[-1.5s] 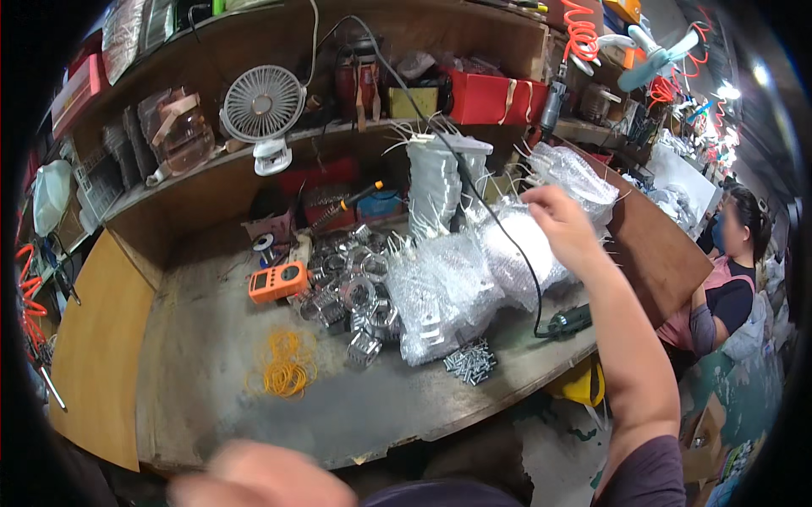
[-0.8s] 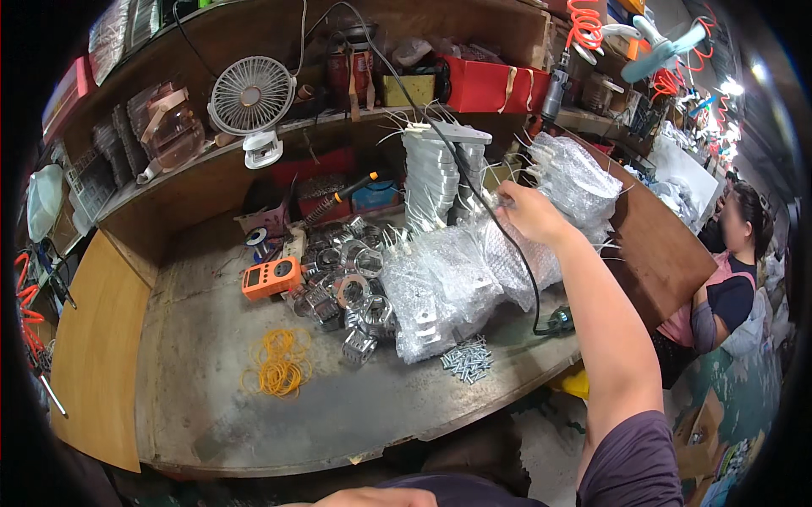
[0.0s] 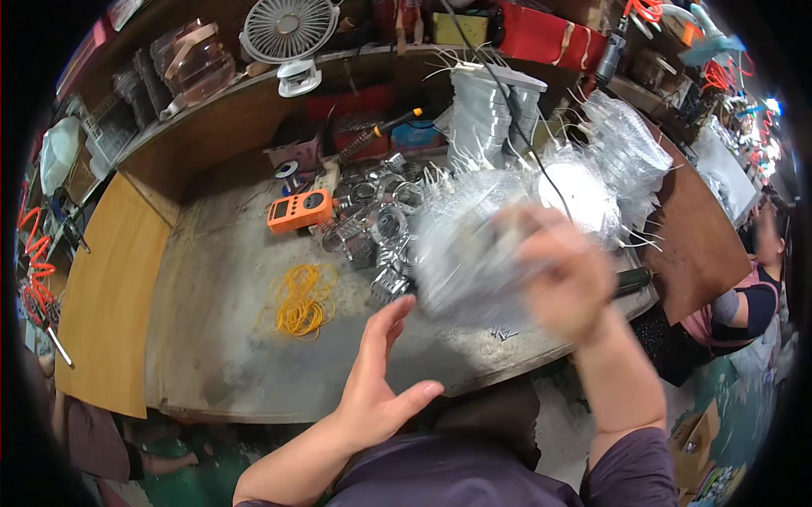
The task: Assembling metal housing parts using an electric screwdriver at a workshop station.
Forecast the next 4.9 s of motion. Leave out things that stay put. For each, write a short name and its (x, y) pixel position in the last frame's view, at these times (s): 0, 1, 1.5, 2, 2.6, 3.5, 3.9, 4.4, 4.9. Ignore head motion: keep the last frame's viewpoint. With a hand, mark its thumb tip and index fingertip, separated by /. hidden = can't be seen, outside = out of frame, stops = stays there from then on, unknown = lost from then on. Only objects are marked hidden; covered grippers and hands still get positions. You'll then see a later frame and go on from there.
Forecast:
bubble-wrapped round metal plate with wires: (476, 260) (415, 353) (418, 367) (433, 364) (441, 355) (392, 354) (414, 354) (412, 352) (406, 350)
perforated hexagonal metal housing: (414, 254) (414, 254) (414, 254) (414, 254) (414, 254) (296, 378) (290, 392) (314, 395) (320, 379)
left hand: (431, 367)/(403, 310) (392, 409)/(382, 386) (340, 394)/(337, 366) (319, 392)/(309, 372) (389, 422)/(390, 405) (299, 404)/(294, 348) (306, 417)/(285, 374) (326, 413)/(308, 372) (307, 388)/(312, 355)
right hand: (514, 262)/(515, 258) (433, 312)/(422, 305) (410, 323)/(399, 303) (400, 395)/(370, 337) (473, 324)/(435, 272) (333, 406)/(320, 390) (348, 385)/(334, 368) (340, 382)/(342, 379) (347, 377)/(337, 362)

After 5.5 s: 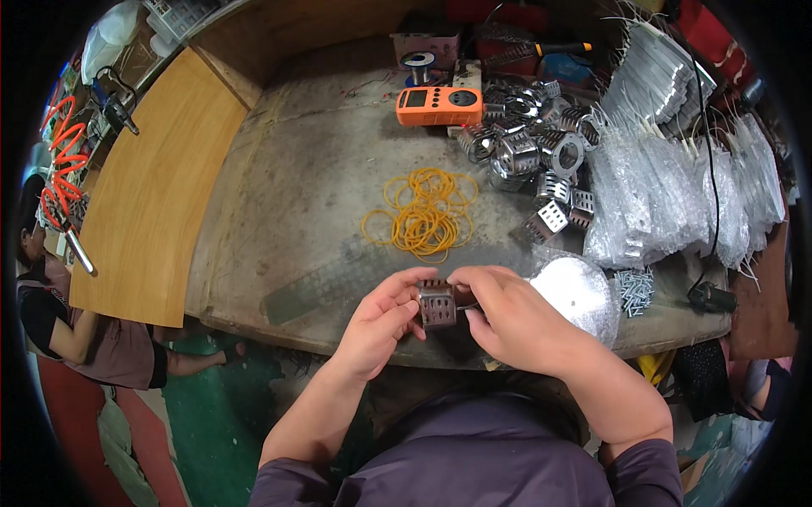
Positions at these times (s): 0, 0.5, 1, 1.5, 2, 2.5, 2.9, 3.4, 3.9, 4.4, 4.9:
bubble-wrapped round metal plate with wires: (568, 302) (575, 301) (561, 304) (575, 310) (588, 308) stops
perforated hexagonal metal housing: (436, 304) (468, 307) (462, 306) (485, 320) (501, 320) (494, 321) (487, 322) (474, 320) (472, 318) (480, 319) (483, 318)
small silver screw: hidden hidden hidden hidden (635, 318) (548, 308) stops
small silver screw: hidden hidden hidden hidden hidden hidden hidden hidden hidden (629, 319) (540, 321)
left hand: (418, 304)/(430, 272) (415, 298)/(415, 269) (450, 335)/(466, 279) (473, 356)/(494, 301) (495, 360)/(525, 293) (504, 354)/(519, 272) (499, 349)/(517, 285) (487, 350)/(503, 287) (488, 347)/(502, 286) (495, 345)/(507, 284) (496, 349)/(510, 288)
right hand: (470, 318)/(459, 278) (481, 332)/(474, 285) (543, 359)/(549, 284) (559, 372)/(573, 320) (634, 329)/(639, 312) (545, 329)/(551, 304) (526, 323)/(525, 298) (640, 318)/(639, 301) (641, 315)/(636, 287) (629, 331)/(631, 311) (532, 331)/(539, 307)

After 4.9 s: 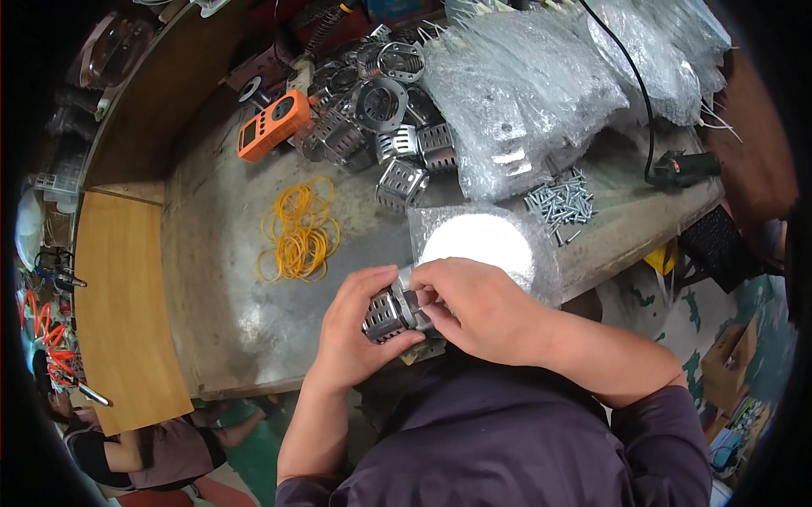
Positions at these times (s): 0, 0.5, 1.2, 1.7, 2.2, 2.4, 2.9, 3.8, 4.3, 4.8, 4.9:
dark green electric screwdriver: (685, 167) (685, 167) (740, 189) (569, 221) (548, 221) (547, 222) (540, 225) (562, 234) (549, 239) stops
right hand: (433, 313)/(420, 289) (507, 286)/(497, 275) (720, 234)/(716, 173) (607, 190)/(586, 171) (586, 190)/(561, 172) (585, 190)/(561, 174) (575, 187)/(557, 186) (600, 202)/(577, 190) (587, 207)/(566, 197) (584, 208)/(565, 201) (585, 209)/(564, 204)

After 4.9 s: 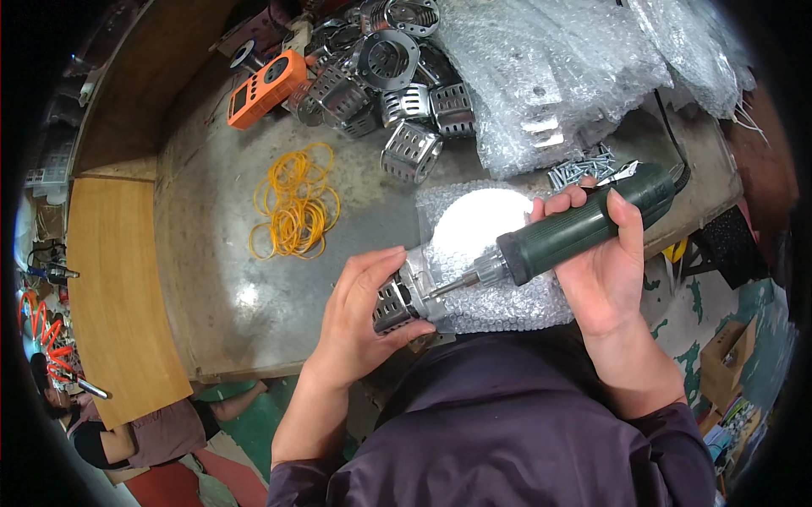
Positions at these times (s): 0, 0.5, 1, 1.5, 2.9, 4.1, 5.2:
dark green electric screwdriver: (576, 228) (588, 224) (688, 180) (707, 160) stops
small silver screw: hidden hidden hidden hidden (622, 218) hidden (421, 277)
small silver screw: hidden hidden hidden hidden hidden (619, 189) (432, 300)
left hand: (427, 325)/(404, 257) (428, 320)/(404, 250) (411, 320)/(396, 247) (407, 336)/(402, 269) (418, 323)/(394, 253) stops
right hand: (619, 193)/(595, 185) (620, 200)/(596, 183) (705, 200)/(701, 160) (512, 272)/(488, 179) (628, 229)/(631, 221) (628, 196)/(623, 176) (647, 199)/(650, 175)

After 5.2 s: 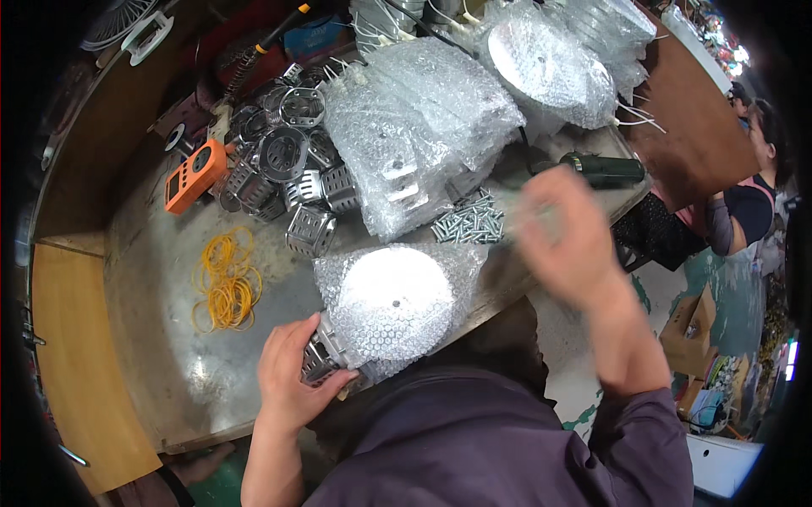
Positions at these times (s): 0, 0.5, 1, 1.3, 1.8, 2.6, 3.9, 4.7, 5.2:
dark green electric screwdriver: (601, 169) (618, 184) (465, 250) (459, 248) (465, 245) (456, 247) (462, 262) (459, 269) (457, 253)
right hand: (537, 226)/(535, 204) (627, 207)/(621, 161) (526, 214)/(492, 185) (511, 210)/(486, 191) (513, 211)/(491, 190) (502, 209)/(481, 196) (505, 226)/(483, 215) (500, 233)/(480, 226) (496, 216)/(478, 208)

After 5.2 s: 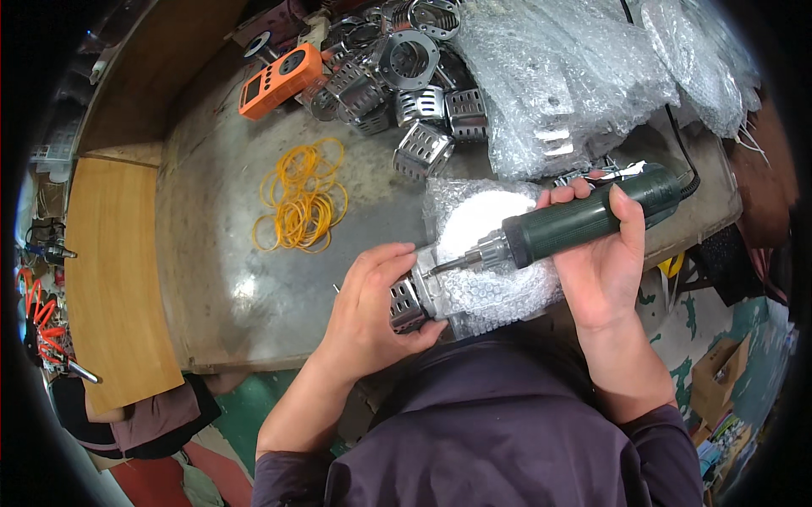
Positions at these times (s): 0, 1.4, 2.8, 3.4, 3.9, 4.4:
dark green electric screwdriver: (581, 219) (580, 205) (576, 212) (573, 217) (585, 226) (582, 236)
left hand: (433, 315)/(412, 257) (430, 320)/(413, 255) (428, 335)/(390, 269) stops
right hand: (619, 191)/(600, 178) (619, 172)/(597, 164) (615, 178)/(595, 173) (613, 183)/(594, 182) (625, 195)/(599, 181) (619, 203)/(599, 198)

